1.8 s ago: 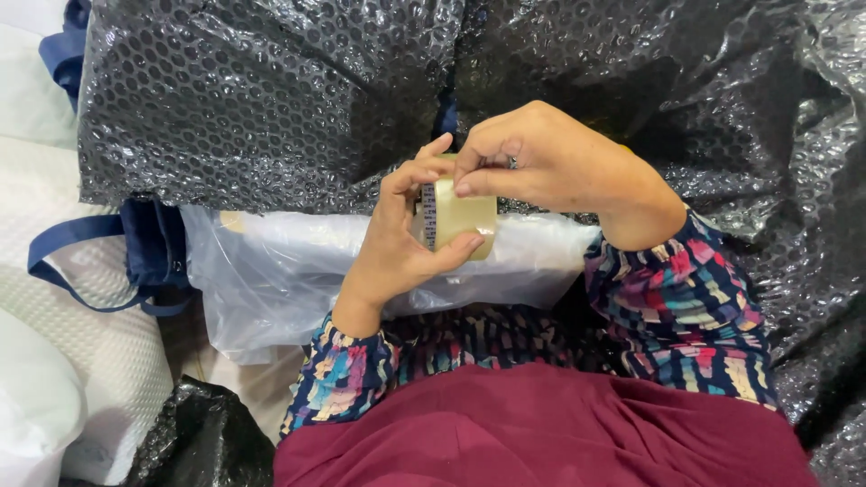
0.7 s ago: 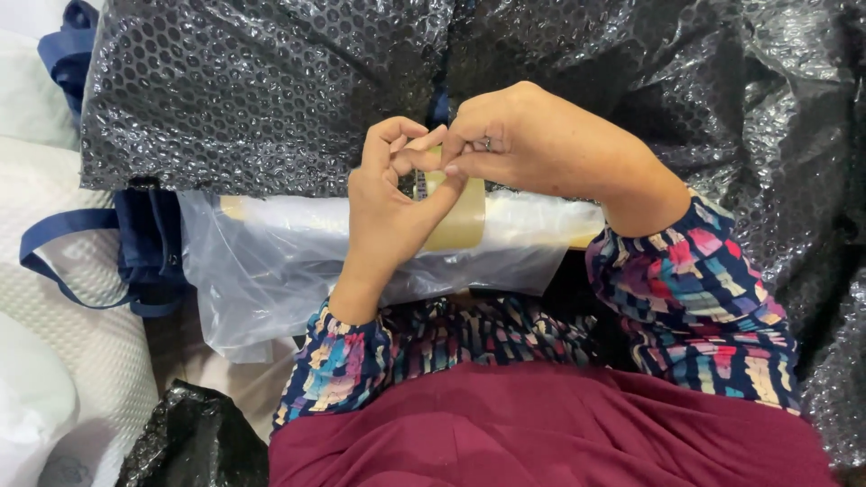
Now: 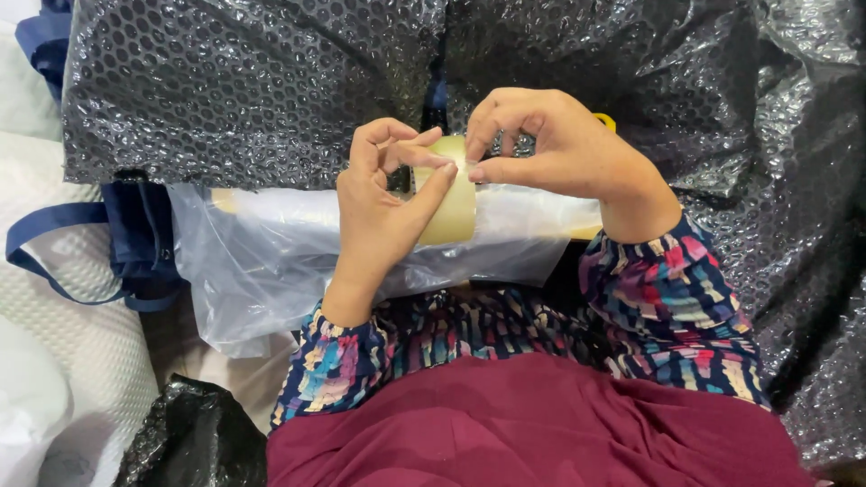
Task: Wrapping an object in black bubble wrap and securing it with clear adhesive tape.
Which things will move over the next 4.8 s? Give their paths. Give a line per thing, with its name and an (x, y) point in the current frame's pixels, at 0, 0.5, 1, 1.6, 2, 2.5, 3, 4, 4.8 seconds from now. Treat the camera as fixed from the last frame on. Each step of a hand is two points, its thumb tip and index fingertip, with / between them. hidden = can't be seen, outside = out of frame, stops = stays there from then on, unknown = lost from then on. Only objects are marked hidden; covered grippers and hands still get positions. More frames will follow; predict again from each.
roll of clear adhesive tape: (447, 192) (452, 194) (444, 175) (449, 176) (450, 175) (449, 174) (450, 172) (462, 190) (461, 192)
yellow-handled scissors: (599, 123) (599, 123) (599, 123) (599, 123) (599, 123) (599, 123) (599, 123) (576, 141) (571, 192)
left hand: (448, 172)/(409, 134) (448, 165)/(407, 130) (441, 154)/(401, 132) (452, 153)/(419, 127) (448, 148)/(409, 127) (447, 147)/(413, 135) (449, 155)/(429, 137) (462, 157)/(446, 152) (455, 163)/(477, 152)
right hand: (480, 178)/(478, 165) (475, 149)/(470, 143) (480, 154)/(466, 138) (469, 205)/(478, 126) (467, 204)/(481, 130) (467, 205)/(484, 142) (469, 207)/(485, 148) (599, 144)/(578, 108) (590, 201)/(557, 170)

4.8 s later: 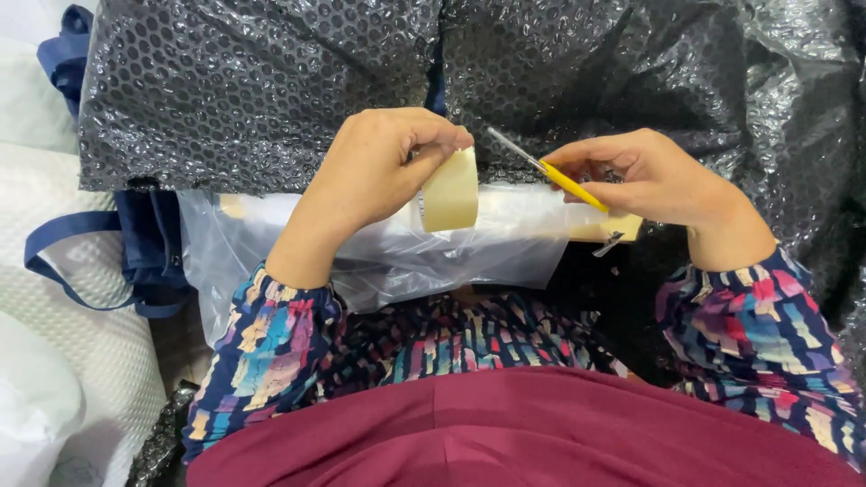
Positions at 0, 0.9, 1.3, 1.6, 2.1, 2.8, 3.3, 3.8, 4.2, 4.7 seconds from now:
yellow-handled scissors: (549, 172) (548, 154) (538, 154) (537, 153) (537, 155) (532, 153) (527, 153) (513, 152) (517, 153) (537, 149)
left hand: (441, 153)/(463, 143) (445, 144)/(467, 138) (452, 146)/(468, 143) (452, 145)/(468, 141) (452, 149)/(468, 143) (445, 151)/(465, 145) (447, 152)/(466, 144) (445, 149)/(467, 144) (448, 146)/(465, 138) (446, 143)/(463, 119)
right hand: (583, 196)/(549, 167) (583, 183)/(554, 141) (580, 181)/(541, 141) (576, 181)/(539, 138) (578, 180)/(539, 141) (575, 174)/(538, 138) (569, 172)/(535, 141) (554, 172)/(519, 141) (560, 180)/(521, 138) (559, 173)/(542, 133)

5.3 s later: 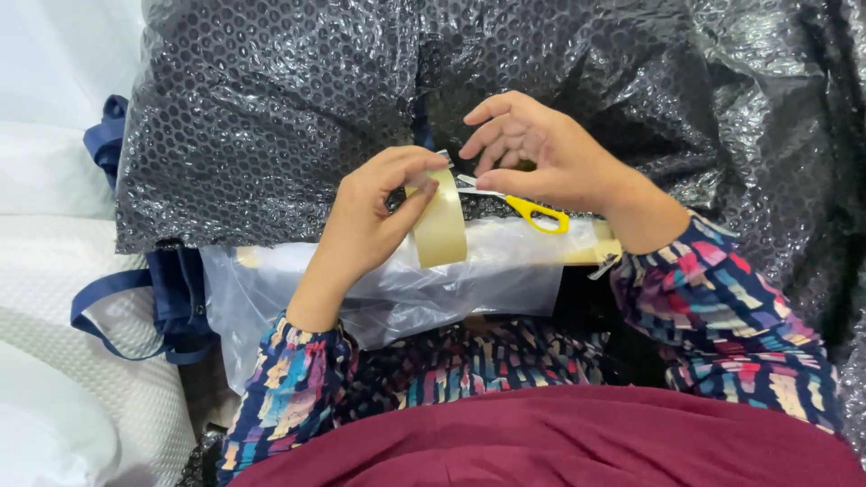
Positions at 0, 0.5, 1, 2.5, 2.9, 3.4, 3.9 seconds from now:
short strip of clear tape: (436, 161) (442, 168) (450, 139) (443, 159) (441, 138) (438, 159) (435, 142)
black bubble wrap sheet: (419, 95) (419, 95) (419, 95) (440, 55) (436, 53) (442, 56) (434, 53)
left hand: (431, 187)/(445, 163) (432, 207)/(450, 174) (431, 201)/(419, 187) (427, 108)/(426, 98) (421, 102)/(428, 85) (426, 101)/(435, 72) (429, 106)/(440, 81)
right hand: (481, 187)/(468, 122) (464, 174)/(454, 116) (480, 139)/(464, 101) (450, 149)/(446, 73) (458, 127)/(448, 73) (447, 152)/(443, 80) (462, 130)/(442, 95)

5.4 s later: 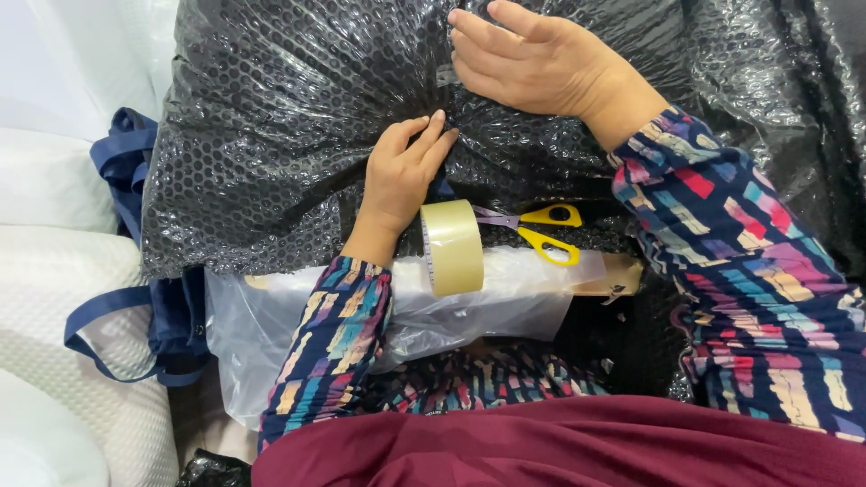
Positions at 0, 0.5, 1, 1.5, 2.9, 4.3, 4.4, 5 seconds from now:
roll of clear adhesive tape: (452, 248) (452, 248) (452, 248) (452, 248) (454, 262) stops
black bubble wrap sheet: (442, 104) (442, 103) (442, 105) (441, 106) (452, 129) (439, 158) stops
left hand: (443, 146)/(452, 127) (443, 145)/(454, 124) (443, 147)/(453, 127) (443, 147)/(453, 127) (441, 174)/(451, 135) (451, 286)/(441, 245) (452, 288)/(440, 244) (444, 270)/(439, 263)
right hand: (478, 55)/(458, 49) (487, 64)/(453, 48) (492, 71)/(450, 51) (514, 89)/(498, 74) (483, 242)/(456, 218) (475, 265)/(470, 253) stops

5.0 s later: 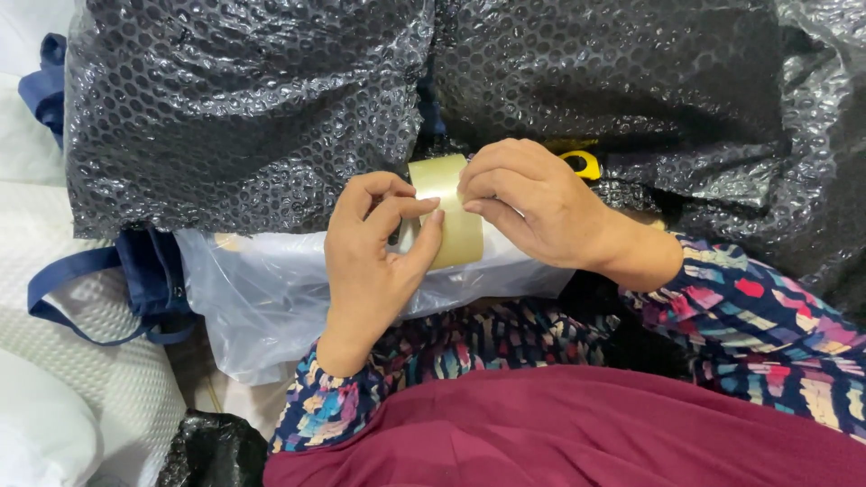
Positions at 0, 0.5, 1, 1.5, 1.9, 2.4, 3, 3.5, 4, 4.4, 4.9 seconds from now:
roll of clear adhesive tape: (447, 211) (446, 210) (451, 205) (452, 204) (454, 188) (455, 187) (454, 193) (451, 192) stops
left hand: (437, 219)/(431, 211) (436, 218)/(428, 214) (445, 221)/(438, 198) (445, 213)/(441, 201) (459, 206)/(435, 154) (457, 207)/(436, 160) (443, 167)/(440, 173) (438, 173)/(433, 169) (435, 169)/(427, 165) (436, 171)/(433, 159) (436, 178)/(430, 169)
right hand: (471, 207)/(469, 198) (457, 213)/(455, 206) (456, 197)/(457, 191) (453, 198)/(459, 200) (461, 178)/(468, 181) (466, 151)/(470, 161) (464, 161)/(456, 170) (474, 176)/(474, 169) (465, 169)/(462, 154) (470, 169)/(467, 160) (481, 173)/(485, 162)

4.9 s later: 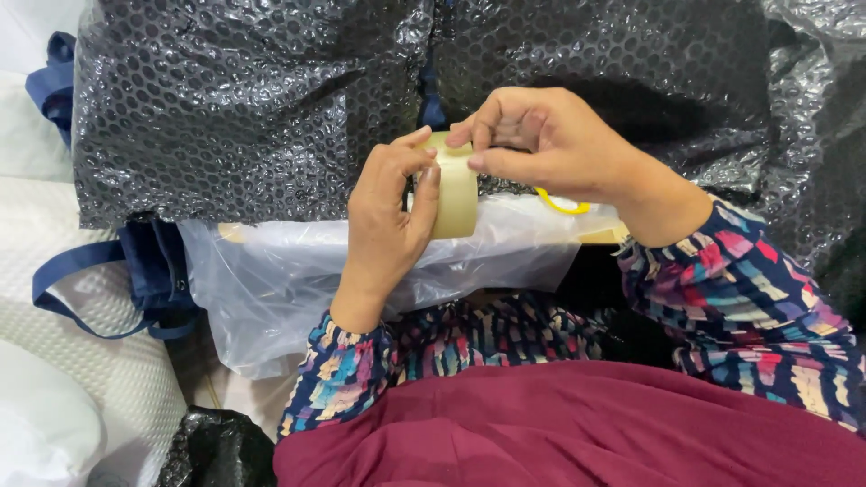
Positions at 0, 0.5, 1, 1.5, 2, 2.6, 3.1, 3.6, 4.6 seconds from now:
yellow-handled scissors: (534, 179) (534, 179) hidden hidden hidden (539, 169) (542, 170) (550, 179) (571, 179)
left hand: (437, 173)/(432, 164) (443, 177)/(437, 153) (450, 196)/(430, 192) (453, 193)/(456, 162) (458, 204)/(463, 151) (453, 196)/(455, 149) (450, 185)/(455, 151) stops
right hand: (481, 168)/(484, 157) (475, 174)/(491, 166) (474, 164)/(466, 154) (473, 163)/(473, 160) (475, 154)/(470, 153) (565, 197)/(573, 189) (570, 191)/(582, 187) (591, 211)/(559, 173) (597, 229)/(575, 164)

